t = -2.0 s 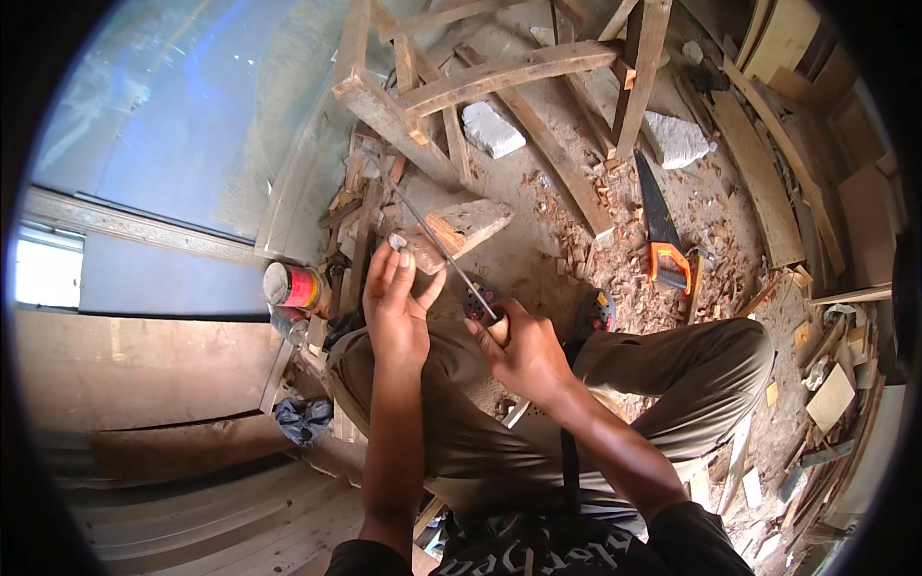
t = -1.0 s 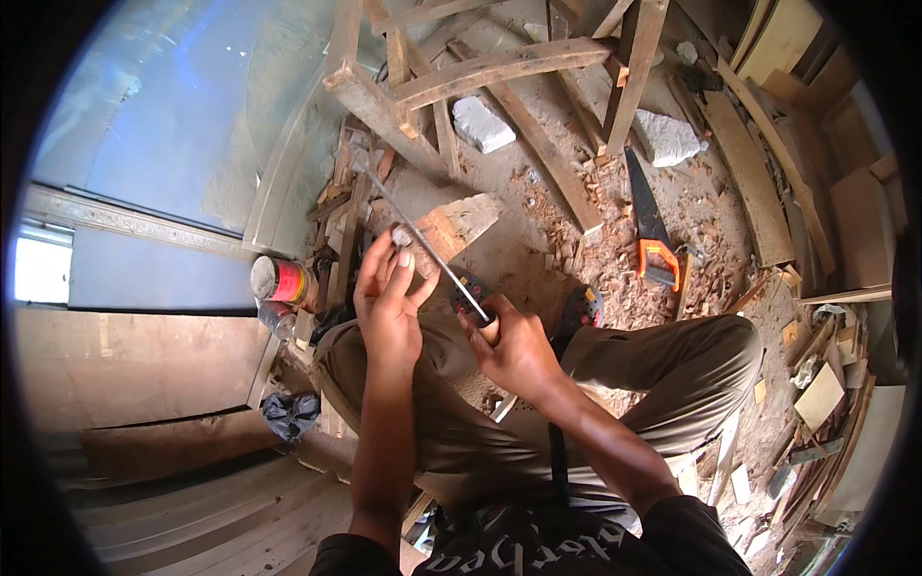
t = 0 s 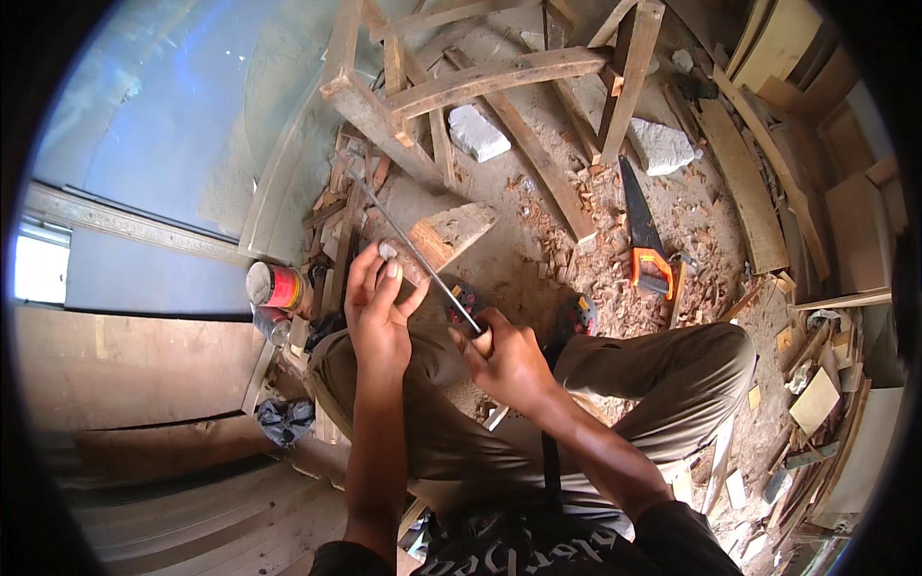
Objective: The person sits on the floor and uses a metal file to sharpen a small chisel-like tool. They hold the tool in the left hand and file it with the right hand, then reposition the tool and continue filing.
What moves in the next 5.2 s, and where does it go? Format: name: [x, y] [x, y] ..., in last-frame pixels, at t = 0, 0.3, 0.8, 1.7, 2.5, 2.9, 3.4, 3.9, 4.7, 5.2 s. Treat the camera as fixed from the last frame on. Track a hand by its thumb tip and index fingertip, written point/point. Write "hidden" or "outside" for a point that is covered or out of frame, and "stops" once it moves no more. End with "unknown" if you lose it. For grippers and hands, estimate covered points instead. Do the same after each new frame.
machete with wooden handle: [425, 265] [427, 261] [393, 248] [399, 258] [427, 275] [393, 260] [428, 283] [439, 275] [413, 227] [452, 223]
left hand: [390, 268]/[378, 240] [395, 271]/[382, 247] [394, 280]/[382, 254] [390, 277]/[381, 254] [386, 274]/[375, 247] [385, 279]/[374, 254] [383, 280]/[371, 256] [395, 276]/[383, 251] stops
right hand: [458, 337]/[474, 322] [469, 331]/[484, 318] [467, 345]/[482, 333] [458, 345]/[473, 331] [463, 339]/[477, 325] [467, 354]/[476, 331] [467, 343]/[476, 321] [478, 336]/[485, 317] [463, 337]/[477, 321] [462, 315]/[483, 315]

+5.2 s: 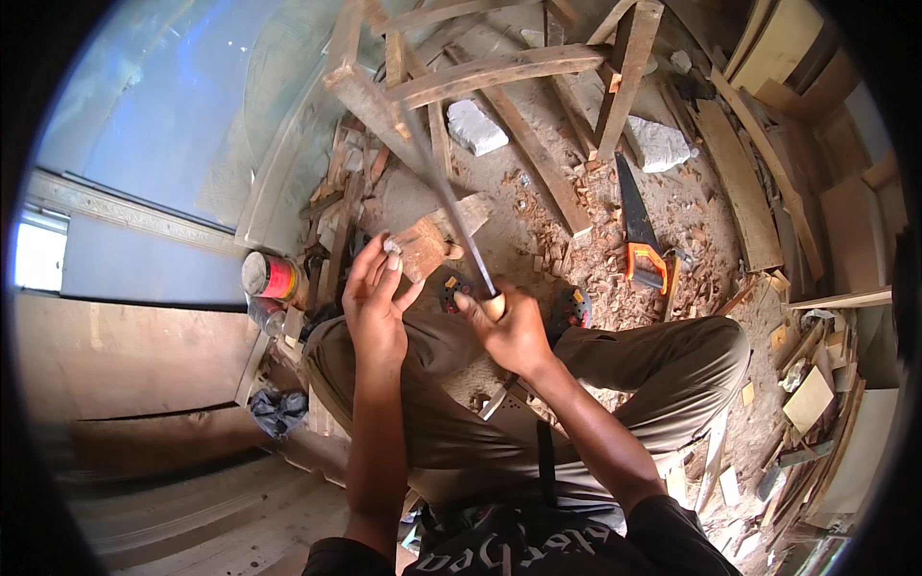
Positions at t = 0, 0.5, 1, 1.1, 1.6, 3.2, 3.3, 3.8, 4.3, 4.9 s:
machete with wooden handle: [451, 209] [476, 214] [419, 258] [420, 238] [437, 261] [447, 259] [430, 214] [427, 260] [419, 265] [425, 272]
notched wooden plank: [436, 235] [444, 244] [449, 238] [448, 236] [458, 237] [455, 238] [451, 235] [452, 229] [462, 228] [461, 233]
left hand: [391, 259]/[383, 236] [406, 266]/[401, 243] [400, 268]/[400, 247] [395, 268]/[394, 249] [409, 268]/[407, 247] [397, 275]/[394, 254] [396, 270]/[391, 251] [399, 259]/[391, 240] [391, 277]/[384, 259] [400, 276]/[391, 255]
right hand: [460, 300]/[480, 302] [460, 285]/[482, 294] [458, 329]/[471, 315] [454, 332]/[467, 316] [468, 334]/[479, 319] [471, 328]/[482, 318] [470, 334]/[482, 323] [472, 324]/[478, 307] [466, 335]/[472, 313] [472, 335]/[480, 312]

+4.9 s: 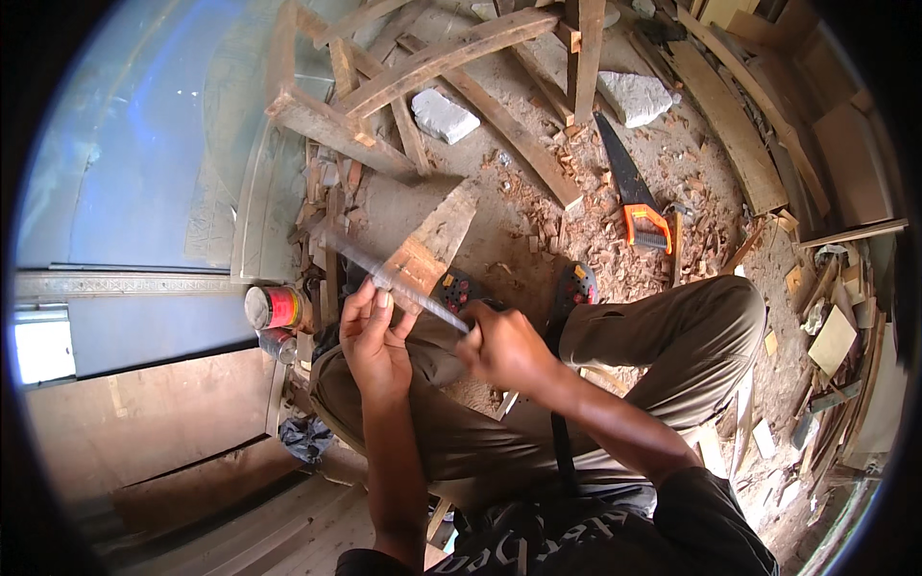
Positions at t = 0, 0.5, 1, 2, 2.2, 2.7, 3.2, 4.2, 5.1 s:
machete with wooden handle: [406, 291] [348, 298] [403, 268] [398, 268] [430, 274] [361, 268] [400, 282] [366, 286] [437, 223]
left hand: [380, 303]/[367, 284] [370, 305]/[357, 287] [368, 294]/[357, 277] [378, 306]/[366, 289] [381, 298]/[370, 280] [380, 303]/[369, 283] [362, 300]/[351, 283] [370, 299]/[359, 283] [388, 289]/[383, 266]
right hand: [466, 346]/[471, 320] [452, 357]/[457, 329] [469, 329]/[477, 306] [463, 341]/[467, 320] [469, 329]/[475, 312] [458, 345]/[459, 326] [463, 331]/[469, 312] [456, 337]/[463, 317] [461, 302]/[485, 314]

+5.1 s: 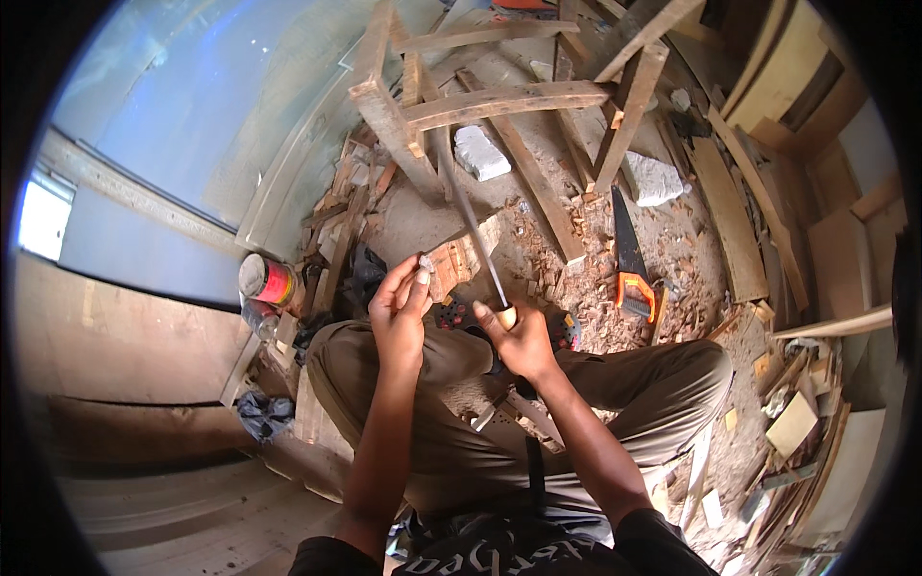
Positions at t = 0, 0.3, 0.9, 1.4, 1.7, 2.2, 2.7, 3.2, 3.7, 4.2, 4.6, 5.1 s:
machete with wooden handle: [475, 235] [515, 218] [441, 194] [434, 202] [436, 200] [459, 178] [511, 174] [436, 261] [445, 261] [516, 236] [474, 232] [454, 242]
notched wooden plank: [461, 256] [461, 254] [453, 251] [454, 256] [453, 257] [455, 255] [443, 257] [433, 250] [437, 246] [455, 257] [487, 252] [476, 249]
left hand: [420, 276]/[417, 256] [419, 272]/[420, 253] [432, 275]/[432, 250] [437, 278]/[432, 258] [435, 276]/[433, 258] [451, 276]/[440, 252] [419, 271]/[413, 250] [374, 272]/[393, 265] [372, 268]/[391, 269] [420, 286]/[409, 260] [456, 301]/[450, 277] [438, 284]/[441, 270]
right hand: [478, 307]/[493, 325] [483, 294]/[496, 287] [463, 278]/[465, 249] [461, 275]/[464, 254] [462, 275]/[466, 257] [471, 262]/[478, 253] [514, 246]/[524, 258] [462, 326]/[476, 320] [462, 332]/[474, 323] [500, 295]/[503, 327] [478, 327]/[488, 321] [474, 341]/[483, 324]

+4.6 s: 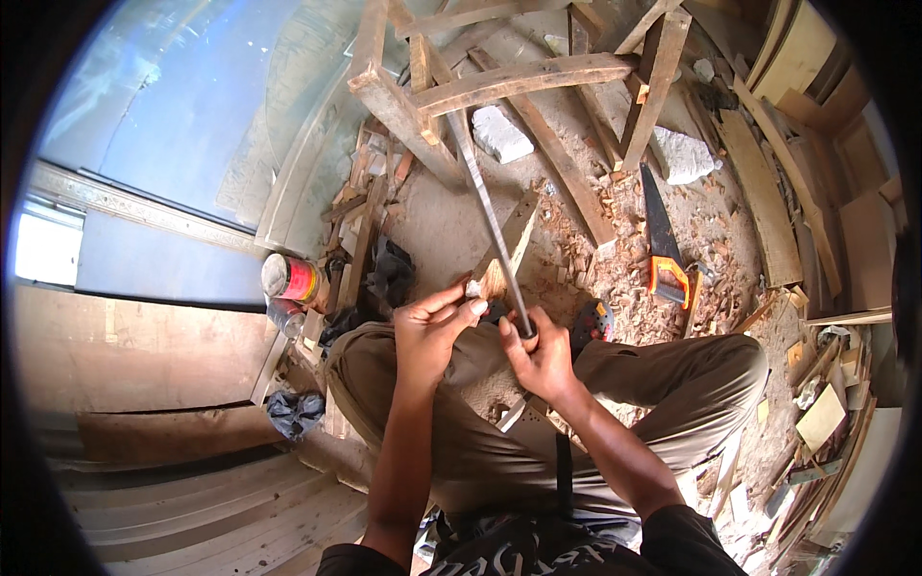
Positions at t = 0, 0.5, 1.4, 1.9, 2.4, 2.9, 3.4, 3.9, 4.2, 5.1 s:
machete with wooden handle: [493, 226] [471, 239] [470, 236] [455, 241] [460, 268] [452, 256] [458, 271] [444, 269] [447, 267] [486, 269]
notched wooden plank: [507, 248] [495, 246] [485, 241] [477, 245] [483, 247] [481, 244] [488, 243] [486, 235] [492, 228] [512, 239]
left hand: [476, 303]/[469, 276] [456, 286]/[459, 270] [439, 279]/[444, 266] [429, 278]/[435, 267] [433, 279]/[437, 269] [429, 279]/[430, 269] [434, 277]/[438, 265] [426, 279]/[428, 264] [429, 284]/[429, 270] [451, 276]/[453, 265]
right hand: [501, 328]/[512, 321] [497, 345]/[507, 325] [503, 336]/[510, 330] [489, 344]/[498, 332] [494, 336]/[501, 329] [488, 333]/[497, 320] [491, 340]/[501, 323] [484, 336]/[494, 317] [489, 341]/[501, 326] [510, 326]/[523, 311]

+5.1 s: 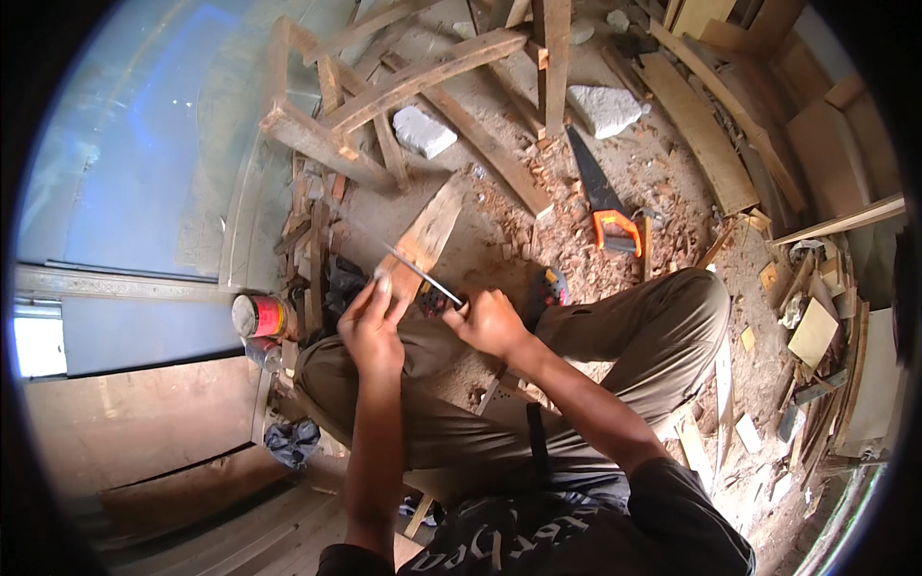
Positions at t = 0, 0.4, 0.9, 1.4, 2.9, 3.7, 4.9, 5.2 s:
machete with wooden handle: [413, 268] [395, 268] [328, 309] [391, 277] [490, 243] [489, 266] [545, 81] [541, 161]
notched wooden plank: [428, 235] [418, 235] [413, 235] [423, 240] [430, 246] [464, 258] [442, 184] [448, 213]
left hand: [378, 284]/[380, 272] [369, 291]/[370, 279] [364, 294]/[364, 280] [378, 294]/[379, 283] [418, 302]/[398, 280] [448, 244]/[438, 257] [425, 174]/[428, 176] [446, 205]/[450, 213]
right hand: [449, 315]/[459, 298] [444, 312]/[452, 295] [413, 343]/[422, 316] [445, 321]/[462, 314] [476, 252]/[472, 280] [468, 283]/[475, 293] [569, 150]/[587, 159] [522, 193]/[534, 202]

